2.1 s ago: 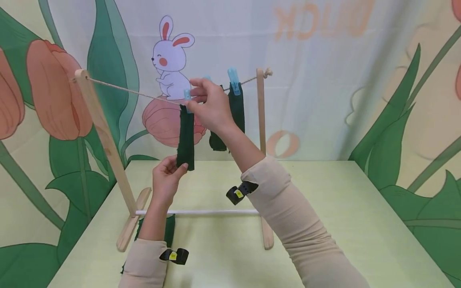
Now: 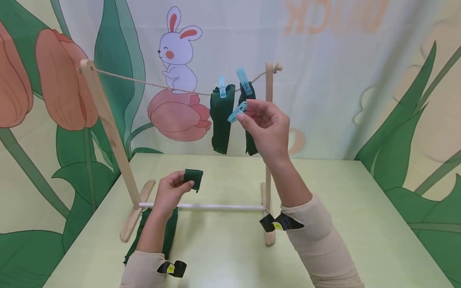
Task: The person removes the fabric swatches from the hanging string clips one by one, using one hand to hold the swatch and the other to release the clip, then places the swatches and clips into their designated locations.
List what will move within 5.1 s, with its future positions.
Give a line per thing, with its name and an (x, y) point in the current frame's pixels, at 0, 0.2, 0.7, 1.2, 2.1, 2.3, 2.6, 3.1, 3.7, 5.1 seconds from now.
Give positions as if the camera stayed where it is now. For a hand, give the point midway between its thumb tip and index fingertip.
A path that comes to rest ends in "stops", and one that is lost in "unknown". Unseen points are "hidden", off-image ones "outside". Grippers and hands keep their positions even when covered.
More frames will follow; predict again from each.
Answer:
dark green fabric strip: (193, 179) (194, 184) (190, 192) (192, 204) (185, 225) (185, 226) (188, 229) (190, 233) stops
light blue clothespin: (238, 111) (242, 120) (248, 142) (264, 165) (286, 192) (288, 197) (291, 203) (288, 213) (282, 218) (281, 221)
left hand: (196, 176) (195, 181) (193, 189) (194, 202) (184, 227) (182, 232) (184, 237) (186, 243) (185, 246) (183, 227)
right hand: (242, 112) (246, 120) (252, 140) (269, 161) (288, 185) (290, 189) (292, 197) (288, 206) (284, 215) (279, 195)

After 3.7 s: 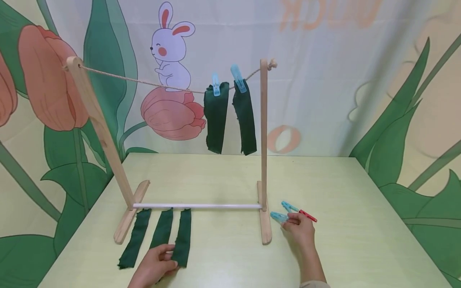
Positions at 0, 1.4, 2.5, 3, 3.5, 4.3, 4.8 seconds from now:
left hand: (181, 247) (178, 229) (198, 188) (204, 173) (208, 160) (212, 140) (211, 144)
right hand: (281, 214) (276, 194) (257, 157) (252, 139) (245, 120) (233, 97) (222, 89)

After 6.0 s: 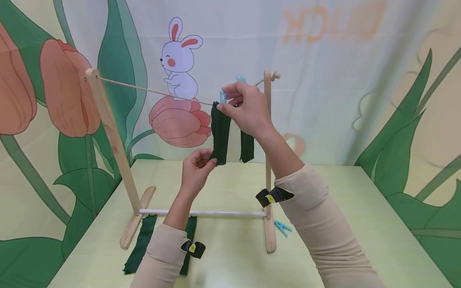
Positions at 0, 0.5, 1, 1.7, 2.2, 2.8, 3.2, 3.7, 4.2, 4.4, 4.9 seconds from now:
dark green fabric strip: (220, 133) (221, 130) (221, 130) (222, 157) (223, 186) (219, 199) (212, 207) (212, 219) (207, 233) (208, 237) (207, 242)
light blue clothespin: (223, 98) (224, 98) (225, 96) (243, 98) (259, 125) (274, 150) (282, 171) (287, 185) (295, 198) (298, 201) (309, 211)
left hand: (216, 155) (218, 154) (218, 155) (220, 167) (220, 181) (216, 193) (210, 201) (209, 212) (203, 230) (203, 239) (199, 249)
right hand: (222, 102) (225, 103) (226, 99) (246, 100) (260, 127) (274, 150) (282, 169) (286, 181) (294, 190) (298, 195) (307, 207)

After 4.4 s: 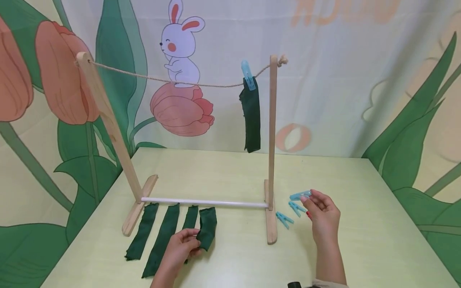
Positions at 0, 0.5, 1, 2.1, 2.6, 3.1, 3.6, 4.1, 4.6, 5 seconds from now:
light blue clothespin: (300, 195) (311, 204) (322, 209) (325, 217) (322, 219) stops
left hand: (204, 229) (199, 239) (198, 242) (202, 243) (204, 230) (212, 206) (219, 191) (229, 176) (239, 154) (246, 147)
right hand: (300, 189) (309, 200) (320, 203) (325, 213) (327, 200) (320, 174) (300, 154) (286, 133) (276, 105) (264, 85)

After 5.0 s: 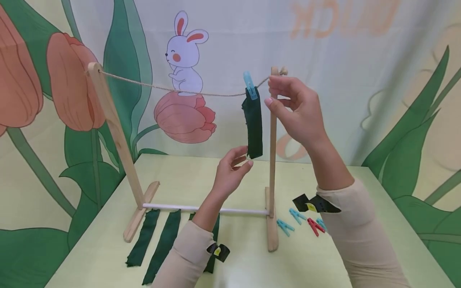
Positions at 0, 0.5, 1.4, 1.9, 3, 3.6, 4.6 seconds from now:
dark green fabric strip: (254, 123) (253, 126) (249, 131) (248, 129) (247, 171) (248, 186) (243, 201)
light blue clothespin: (250, 85) (250, 85) (254, 86) (255, 88) (283, 89) (292, 125) (296, 187)
left hand: (248, 153) (247, 150) (242, 154) (242, 154) (242, 162) (243, 176) (239, 194)
right hand: (266, 95) (252, 82) (251, 90) (254, 90) (282, 91) (293, 126) (297, 182)

